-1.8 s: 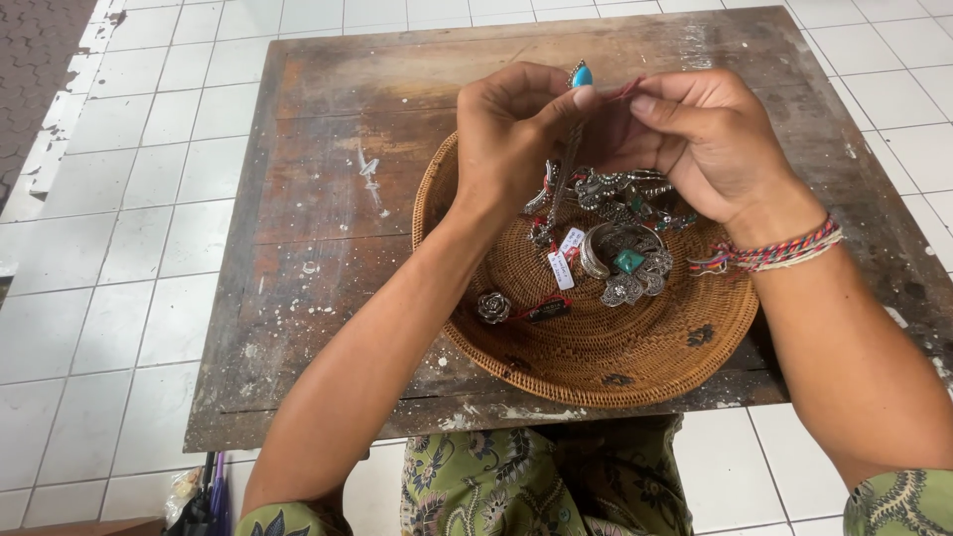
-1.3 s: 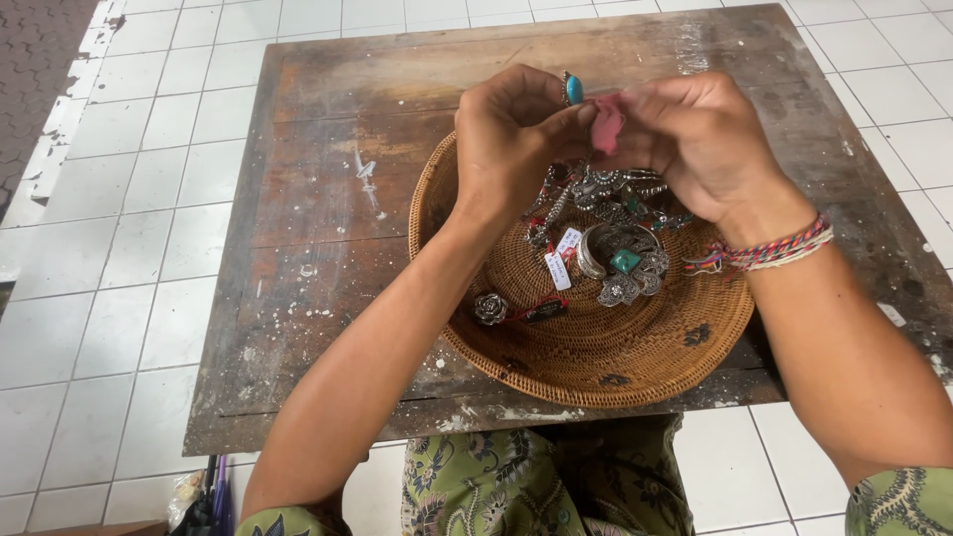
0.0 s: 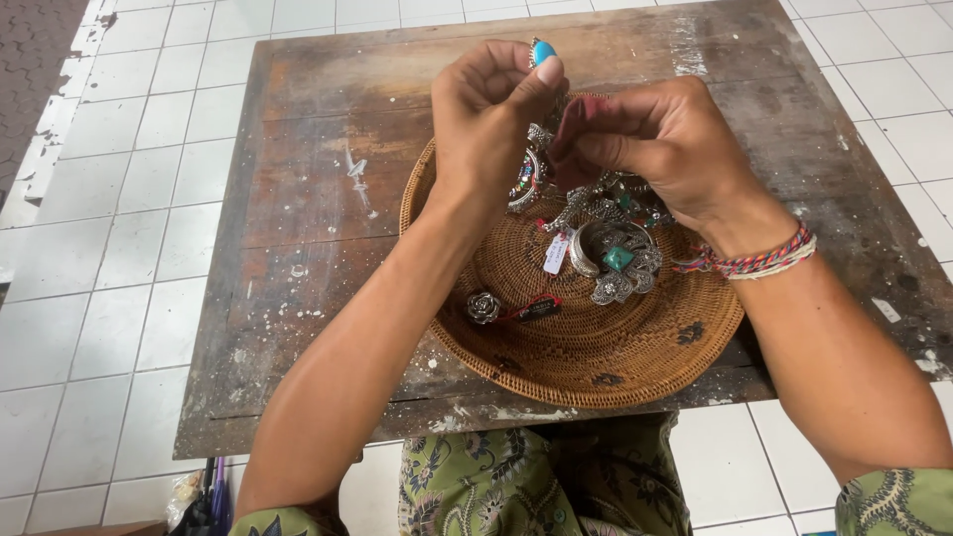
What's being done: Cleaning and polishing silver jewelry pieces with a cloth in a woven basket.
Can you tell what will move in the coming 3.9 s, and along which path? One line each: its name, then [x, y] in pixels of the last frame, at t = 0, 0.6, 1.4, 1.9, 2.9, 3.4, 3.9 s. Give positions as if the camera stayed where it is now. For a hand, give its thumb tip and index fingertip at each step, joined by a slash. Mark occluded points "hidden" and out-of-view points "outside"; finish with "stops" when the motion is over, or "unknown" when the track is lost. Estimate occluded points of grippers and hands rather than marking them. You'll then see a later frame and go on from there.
silver chain bracelet with turquoise stone: [542, 58] [451, 40] [495, 1] [553, 47] [556, 70] [452, 9] outside
maroon polishing cloth: [576, 137] [547, 175] [562, 128] [594, 118] [569, 161] [564, 220] [570, 225]
left hand: [558, 65]/[546, 72] outside/[422, 18] [511, 6]/[494, 16] [575, 66]/[551, 62] [572, 82]/[564, 93] [468, 12]/[466, 32] [488, 0]/[480, 9]
right hand: [571, 148]/[558, 135] [564, 198]/[555, 180] [577, 131]/[558, 131] [585, 135]/[581, 124] [575, 168]/[575, 163] [561, 234]/[558, 235] [564, 235]/[554, 237]

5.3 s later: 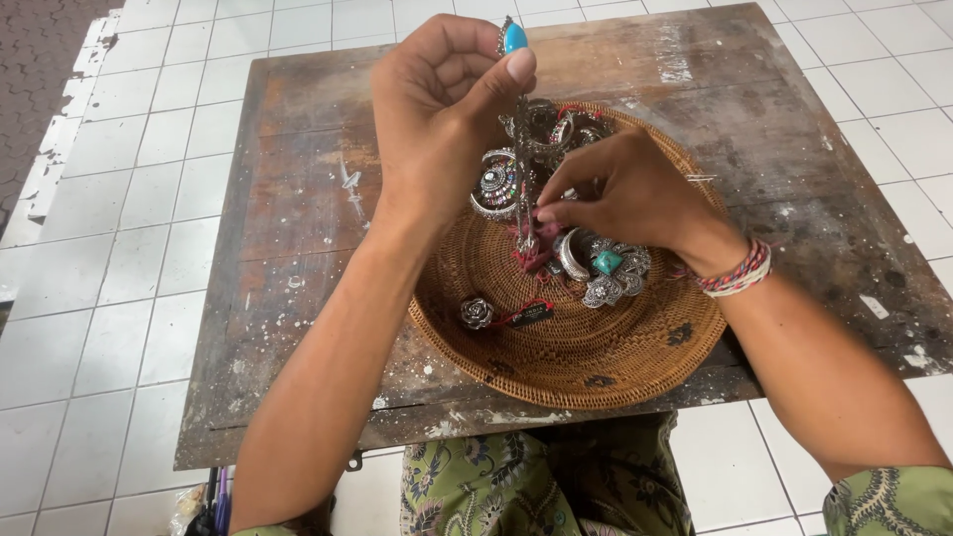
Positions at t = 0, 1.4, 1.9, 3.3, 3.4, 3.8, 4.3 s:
silver chain bracelet with turquoise stone: [515, 42] [536, 76] [546, 94] [489, 17] [525, 41] [546, 156] [548, 174]
maroon polishing cloth: [542, 241] [567, 122] [562, 134] [562, 146] [577, 149] [582, 154] [559, 168]
left hand: [531, 54]/[511, 60] [557, 96]/[536, 86] [561, 107]/[545, 112] [498, 33]/[499, 47] [533, 59]/[529, 70] [549, 176]/[551, 165] [557, 187]/[559, 177]
right hand: [534, 219]/[538, 213] [591, 93]/[568, 122] [543, 158]/[539, 145] [567, 149]/[574, 147] [583, 135]/[594, 140] [606, 141]/[610, 116] [552, 186]/[580, 157]

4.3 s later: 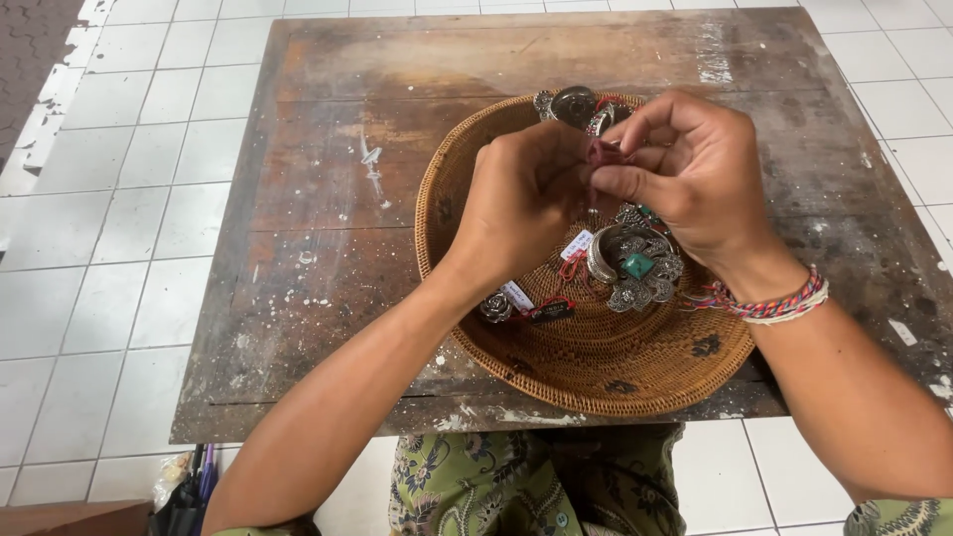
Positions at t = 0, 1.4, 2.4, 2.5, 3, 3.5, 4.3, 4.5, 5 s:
silver chain bracelet with turquoise stone: [590, 167] [602, 146] [620, 169] [618, 165] [611, 145] [572, 178] [574, 193] [580, 182] hidden
maroon polishing cloth: [602, 161] [637, 136] [643, 167] [634, 174] [642, 126] [602, 155] [615, 151] [615, 150] [612, 157]
left hand: [598, 181]/[602, 171] [597, 168]/[598, 158] [605, 186]/[610, 177] [608, 184]/[613, 174] [599, 171]/[600, 155] [604, 192]/[589, 189] [610, 200]/[618, 191] [600, 192]/[604, 182] [584, 190]/[599, 194]
right hand: [593, 180]/[625, 151] [646, 100]/[650, 111] [645, 112]/[661, 141] [654, 105]/[662, 123] [642, 141]/[656, 107] [589, 177]/[613, 130] [607, 182]/[632, 177] [615, 173]/[641, 176] [615, 184]/[655, 179]

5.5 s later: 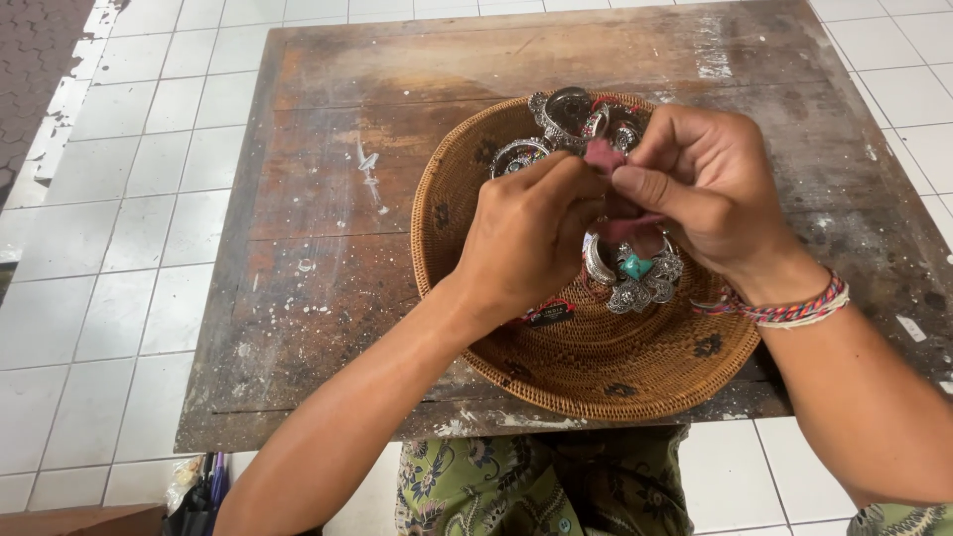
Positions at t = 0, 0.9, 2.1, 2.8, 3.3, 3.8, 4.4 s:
maroon polishing cloth: [609, 167] [682, 92] [644, 166] [621, 175] [625, 180] [632, 171] [635, 187]
left hand: [586, 193]/[599, 194] [601, 187]/[600, 189] [593, 187]/[597, 184] [584, 195]/[608, 189] [586, 195]/[607, 188] [587, 204]/[585, 217] [601, 199]/[590, 214]
right hand: [611, 176]/[640, 187] [670, 115]/[709, 87] [643, 183]/[673, 157] [606, 197]/[623, 166] [597, 200]/[622, 184] [604, 185]/[647, 188] [619, 172]/[628, 183]

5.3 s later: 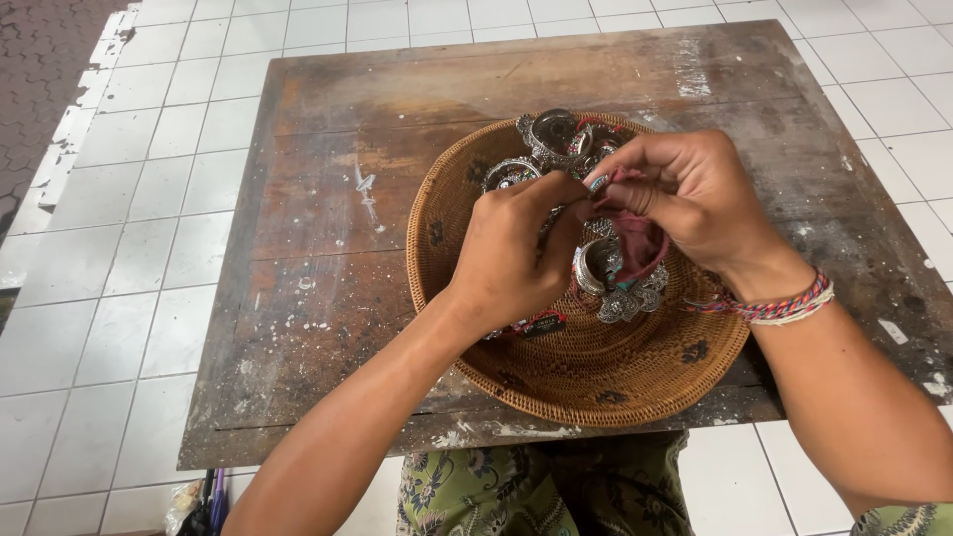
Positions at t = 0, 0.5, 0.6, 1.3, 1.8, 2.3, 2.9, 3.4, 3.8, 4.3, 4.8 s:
maroon polishing cloth: [633, 223] [634, 221] [631, 222] [630, 219] [629, 231] [637, 226] [631, 228] [657, 184] [631, 224] [631, 234] [632, 237]
left hand: [580, 209]/[581, 217] [586, 214]/[583, 222] [587, 218]/[585, 220] [587, 213]/[597, 216] [584, 223]/[596, 221] [589, 220]/[603, 222] [586, 216]/[594, 218] stops
right hand: [599, 194]/[592, 178] [599, 183]/[596, 180] [597, 202]/[604, 188] [594, 168]/[601, 186] [594, 200]/[609, 196] [600, 172]/[609, 193] [598, 180]/[608, 188] [641, 130]/[629, 135] [592, 206]/[599, 194] [591, 199]/[600, 218] [592, 198]/[592, 208]

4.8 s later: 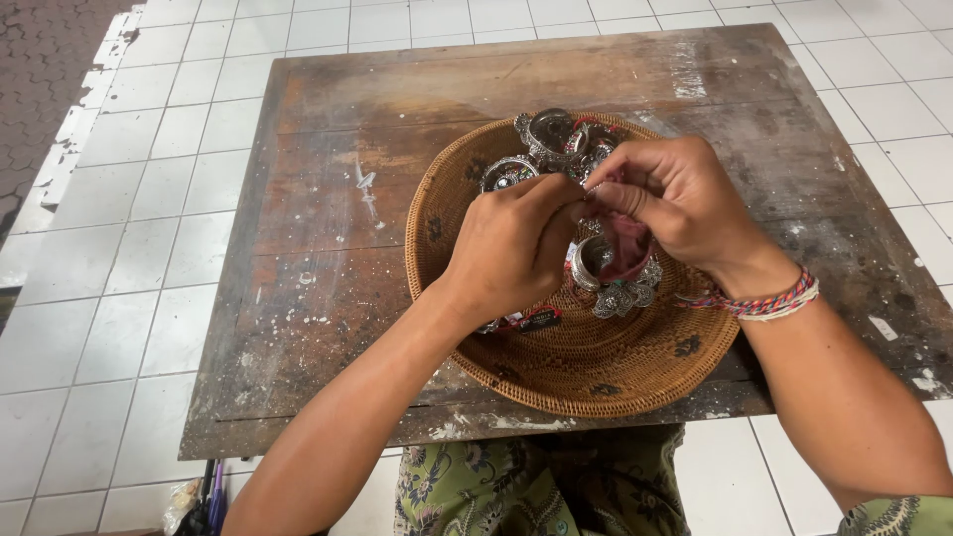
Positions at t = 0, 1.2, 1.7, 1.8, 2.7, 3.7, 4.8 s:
maroon polishing cloth: [625, 231] [617, 228] [609, 232] [607, 232] [625, 175] [609, 205] [625, 183]
left hand: [571, 202]/[583, 209] [570, 204]/[583, 205] [575, 208]/[582, 213] [575, 206]/[581, 212] [557, 186]/[568, 190] [577, 207]/[580, 215] [576, 200]/[585, 195]
right hand: [586, 193]/[586, 203] [589, 197]/[596, 200] [587, 205]/[599, 203] [584, 200]/[588, 201] [635, 136]/[644, 132] [601, 200]/[591, 179] [612, 149]/[613, 153]

